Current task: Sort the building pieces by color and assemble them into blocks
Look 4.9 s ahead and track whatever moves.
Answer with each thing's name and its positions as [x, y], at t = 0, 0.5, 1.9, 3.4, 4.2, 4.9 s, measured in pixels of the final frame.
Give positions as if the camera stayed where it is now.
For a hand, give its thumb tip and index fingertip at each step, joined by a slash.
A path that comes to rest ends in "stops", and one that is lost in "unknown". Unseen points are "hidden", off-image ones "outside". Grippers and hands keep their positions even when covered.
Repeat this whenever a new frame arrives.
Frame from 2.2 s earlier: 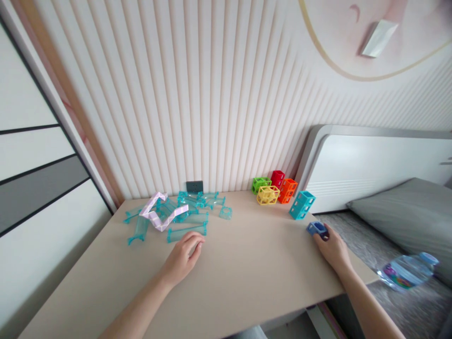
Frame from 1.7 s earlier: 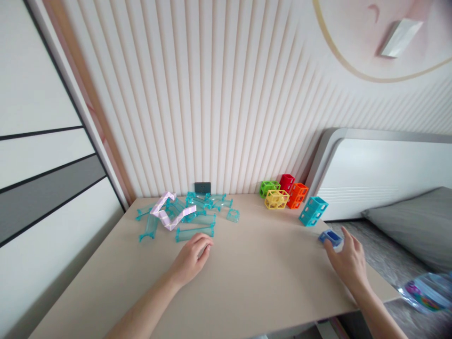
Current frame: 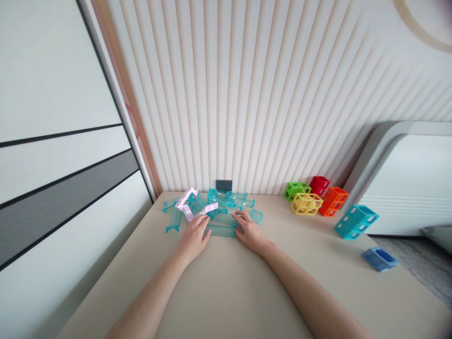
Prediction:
long translucent teal panel: [220, 231] [220, 231] [220, 236] [221, 239] stops
long translucent teal panel: [222, 219] [222, 221] [222, 219] [224, 226] [219, 233] [220, 234]
left hand: [209, 229]/[212, 218] [214, 234]/[213, 220] [215, 237]/[213, 232] [210, 233]/[201, 233] [204, 240]/[207, 225] [203, 242]/[207, 222]
right hand: [237, 230]/[229, 215] [236, 228]/[231, 220] [241, 222]/[236, 217] [247, 229]/[239, 222] [240, 242]/[233, 226] [239, 244]/[233, 229]

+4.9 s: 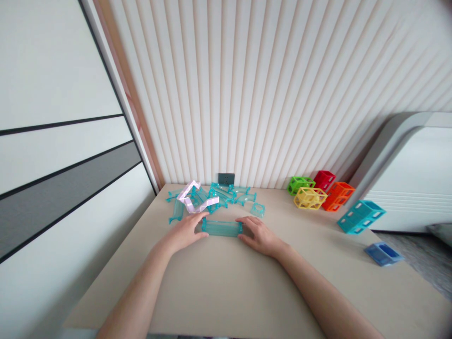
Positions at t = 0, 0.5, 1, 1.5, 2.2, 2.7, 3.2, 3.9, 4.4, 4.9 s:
left hand: [205, 234]/[209, 214] [205, 234]/[209, 216] [206, 235]/[210, 216] [207, 236]/[207, 222] [208, 234]/[210, 222] [210, 233]/[210, 221] [210, 234]/[210, 224] [209, 233]/[209, 222] [210, 233]/[210, 220] [183, 206]/[186, 208]
right hand: [240, 236]/[235, 222] [241, 233]/[238, 213] [240, 233]/[238, 221] [241, 233]/[238, 220] [242, 234]/[240, 220] [242, 234]/[239, 220] [243, 235]/[240, 212] [242, 235]/[239, 211] [243, 234]/[238, 214] [243, 233]/[238, 215]

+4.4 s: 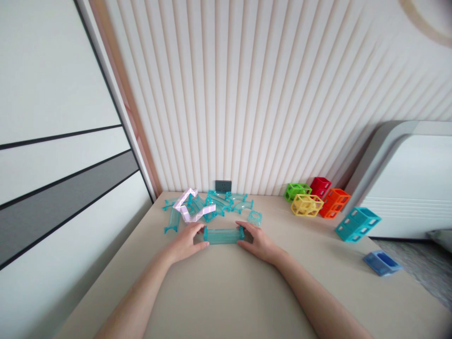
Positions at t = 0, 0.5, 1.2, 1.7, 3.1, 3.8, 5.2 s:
left hand: [206, 242]/[206, 229] [179, 215]/[181, 217] [168, 210]/[169, 208] [166, 206]/[167, 206] [170, 206]/[170, 206] [168, 205]/[168, 204] [166, 204]/[161, 206]

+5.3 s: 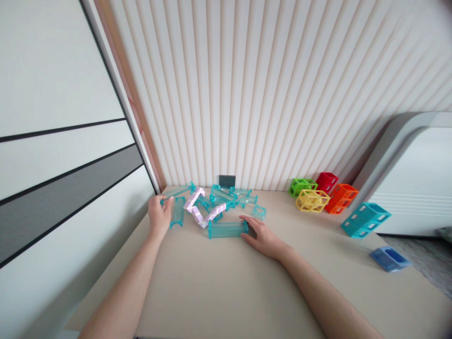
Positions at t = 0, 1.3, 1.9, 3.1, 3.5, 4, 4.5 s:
long translucent teal panel: [178, 193] [193, 202] [226, 222] [226, 226] [226, 228] [225, 230] [226, 232]
left hand: [172, 197]/[167, 199] [183, 203]/[179, 207] [211, 216]/[207, 224] [208, 238]/[200, 231] [207, 238]/[200, 232] [207, 240]/[205, 225] [207, 242]/[205, 228]

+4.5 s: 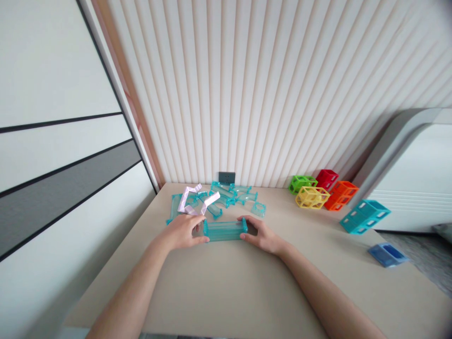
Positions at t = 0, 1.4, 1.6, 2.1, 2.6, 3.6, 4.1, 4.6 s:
left hand: [207, 239]/[204, 225] [206, 240]/[198, 232] stops

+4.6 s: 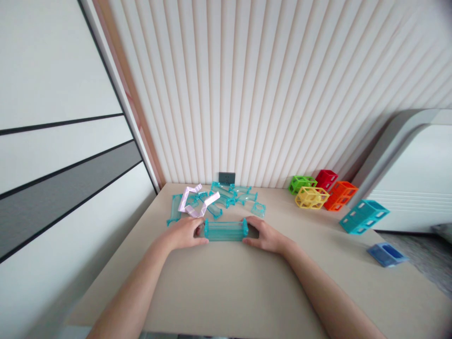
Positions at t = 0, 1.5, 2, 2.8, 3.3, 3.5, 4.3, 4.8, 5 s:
left hand: [206, 240]/[199, 234] [200, 209]/[204, 202] [203, 211]/[204, 201] [202, 212]/[202, 205] [200, 211]/[200, 201] [199, 211]/[200, 201] [197, 207]/[201, 200] [198, 210]/[204, 207] [202, 213]/[207, 212]
right hand: [244, 241]/[242, 228] [244, 242]/[240, 226] [244, 244]/[240, 226] [242, 247]/[239, 228] [242, 250]/[237, 227] [245, 242]/[238, 222] [235, 195]/[233, 197] [238, 198]/[237, 197] [238, 199]/[236, 196]

